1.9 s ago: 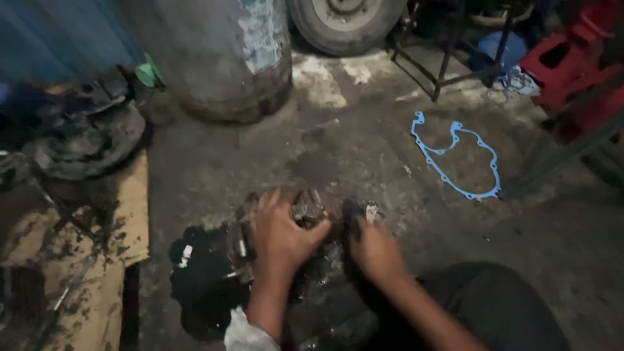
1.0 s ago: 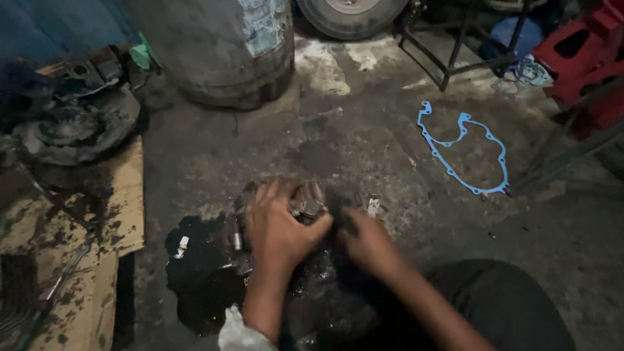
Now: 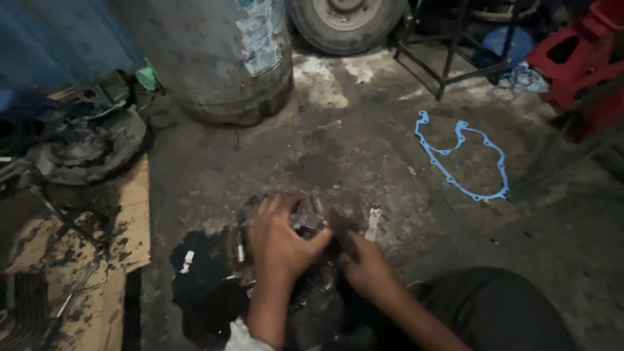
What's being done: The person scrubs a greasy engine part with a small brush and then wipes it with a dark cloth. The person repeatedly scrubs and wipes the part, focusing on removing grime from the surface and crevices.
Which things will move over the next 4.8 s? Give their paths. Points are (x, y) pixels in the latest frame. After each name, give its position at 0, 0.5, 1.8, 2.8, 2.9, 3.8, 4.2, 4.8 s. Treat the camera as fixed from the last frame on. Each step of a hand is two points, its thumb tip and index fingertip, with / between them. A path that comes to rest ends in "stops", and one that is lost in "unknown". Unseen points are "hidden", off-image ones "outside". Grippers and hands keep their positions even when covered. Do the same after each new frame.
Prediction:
greasy brown engine cover with oil filter: (304, 246) (301, 246) (327, 234) (292, 256) (294, 264) (352, 226) (384, 206) (390, 202)
dark cloth: (343, 236) (350, 242) (413, 213) (406, 261) (411, 253) (446, 253) (464, 245) (412, 278)
left hand: (324, 225)/(300, 192) (322, 229)/(296, 197) (333, 222)/(314, 192) (283, 260)/(271, 234) (295, 257)/(272, 227) (344, 205)/(313, 196) (375, 188)/(348, 173) (382, 182)/(346, 165)
right hand: (342, 250)/(341, 231) (350, 239)/(345, 247) (420, 190)/(418, 185) (413, 226)/(421, 220) (417, 223)/(421, 218) (470, 220)/(466, 217) (470, 229)/(479, 230) (427, 282)/(416, 274)

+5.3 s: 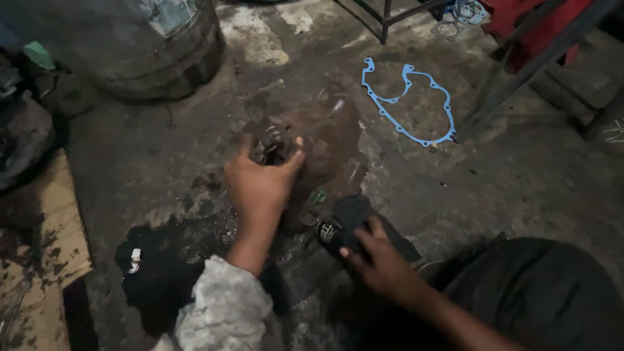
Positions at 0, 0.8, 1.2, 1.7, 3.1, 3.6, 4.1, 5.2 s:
greasy brown engine cover with oil filter: (312, 164) (289, 163) (288, 166) (277, 158) (272, 182) (254, 175) (250, 179) (245, 186)
dark cloth: (363, 226) (337, 228) (339, 224) (323, 221) (351, 222) (326, 211) (317, 208) (330, 188)
left hand: (302, 148)/(269, 135) (270, 146)/(237, 148) (267, 149)/(239, 154) (243, 151)/(204, 160) (233, 189)/(196, 189) (204, 179)/(200, 189) (204, 173)/(196, 179) (190, 183)/(183, 193)
right hand: (346, 253)/(354, 229) (344, 255)/(346, 212) (352, 206)/(352, 197) (334, 200)/(338, 199) (333, 220)/(367, 201) (318, 255)/(318, 226) (325, 211)/(327, 182) (334, 183)/(327, 168)

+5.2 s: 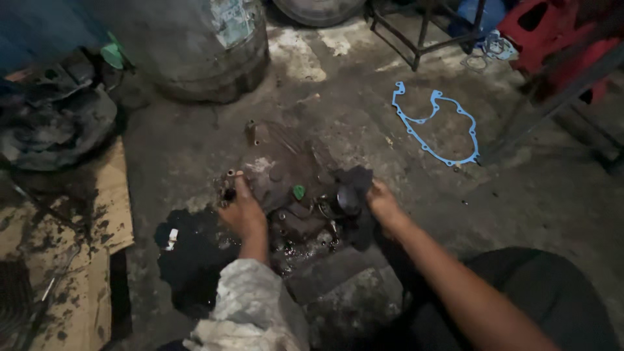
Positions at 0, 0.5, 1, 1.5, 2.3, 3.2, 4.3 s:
dark cloth: (358, 197) (354, 200) (354, 204) (349, 214) (373, 202) (410, 246) (393, 254)
left hand: (240, 173)/(230, 182) (235, 174)/(224, 180) (238, 177)/(238, 194) (249, 169)/(241, 173) (246, 172)/(241, 185) (239, 173)/(235, 180) (242, 172)/(238, 178)
right hand: (362, 192)/(357, 178) (360, 193)/(361, 174) (352, 194)/(366, 194) (347, 221)/(354, 192) (387, 181)/(381, 178) (425, 246)/(417, 239) (422, 253)/(420, 249)

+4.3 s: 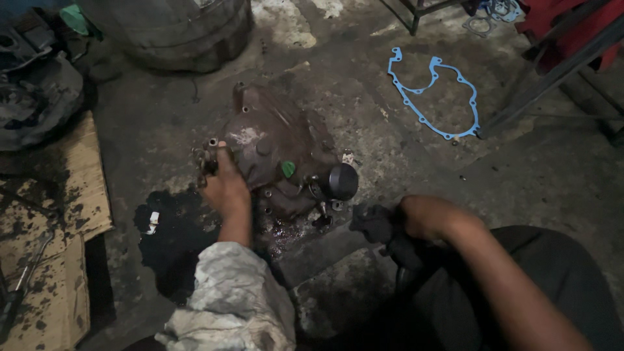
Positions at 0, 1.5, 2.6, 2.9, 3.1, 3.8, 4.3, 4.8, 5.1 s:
greasy brown engine cover with oil filter: (273, 153) (283, 148) (282, 147) (283, 147) (280, 147) (287, 145) (290, 144) (286, 151) (284, 149)
dark cloth: (385, 229) (353, 194) (353, 191) (349, 194) (349, 190) (362, 199) (347, 210) (359, 206) (356, 205)
left hand: (222, 145)/(219, 152) (234, 144)/(229, 146) (236, 138)/(226, 147) (238, 139)/(230, 147) (236, 140)/(230, 143) (243, 136)/(236, 140) (246, 138)/(239, 153) (242, 141)/(228, 145) (236, 143)/(230, 146)
right hand: (414, 228)/(412, 223) (354, 180)/(359, 171) (342, 204)/(344, 169) (337, 212)/(350, 181) (341, 217)/(347, 172) (367, 199)/(337, 181) (347, 221)/(332, 189) (358, 177)/(355, 172) (349, 214)/(348, 179)

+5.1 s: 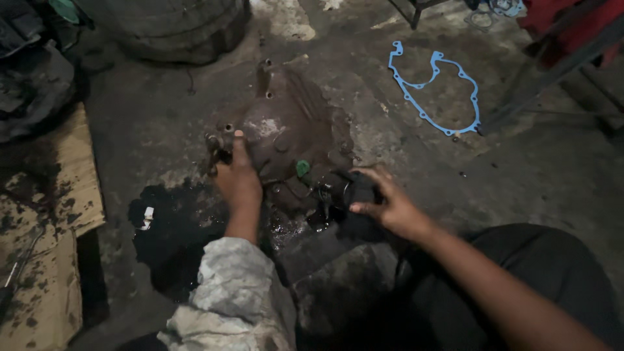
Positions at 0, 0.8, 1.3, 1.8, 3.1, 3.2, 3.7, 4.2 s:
greasy brown engine cover with oil filter: (288, 141) (284, 137) (283, 141) (291, 136) (302, 138) (306, 136) (300, 139) (272, 156)
dark cloth: (361, 200) (363, 185) (485, 110) (358, 186) (355, 208) (353, 209) (355, 209) (338, 158)
left hand: (239, 134)/(231, 137) (235, 131)/(234, 143) (232, 132)/(224, 135) (247, 128)/(236, 131) (262, 137)/(239, 148) (267, 137)/(251, 142) (263, 136)/(244, 136) (218, 138)/(223, 155)
right hand: (353, 209)/(353, 173) (364, 162)/(362, 168) (457, 110)/(478, 106) (356, 187)/(346, 168) (357, 200)/(354, 184) (343, 192)/(348, 177) (344, 188)/(351, 176) (337, 158)/(334, 138)

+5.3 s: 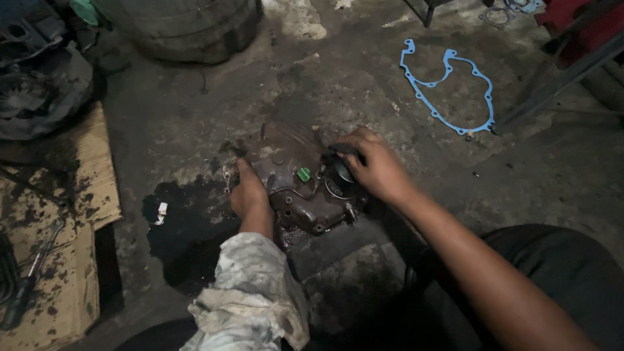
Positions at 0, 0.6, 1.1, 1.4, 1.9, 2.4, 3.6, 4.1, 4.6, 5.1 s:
greasy brown engine cover with oil filter: (294, 175) (300, 174) (305, 137) (313, 125) (299, 130) (299, 131) (290, 147) (305, 143) (300, 140) (296, 142)
dark cloth: (346, 158) (350, 157) (367, 167) (374, 170) (388, 169) (362, 174) (346, 179) (347, 193) stops
left hand: (241, 158)/(253, 188) (248, 153)/(256, 186) (274, 105)/(255, 116) (294, 112)/(269, 115) (269, 117)/(252, 119) (263, 122)/(249, 123) (252, 166)/(223, 170) (272, 169)/(251, 156) (268, 161)/(241, 150) (264, 158)/(226, 147)
right hand: (345, 159)/(337, 143) (351, 150)/(348, 141) (373, 142)/(364, 143) (391, 134)/(385, 141) (380, 150)/(382, 141) (350, 171)/(356, 162) (341, 179)/(343, 161) (342, 196)/(341, 172) (343, 195)/(337, 168) (353, 196)/(351, 183)

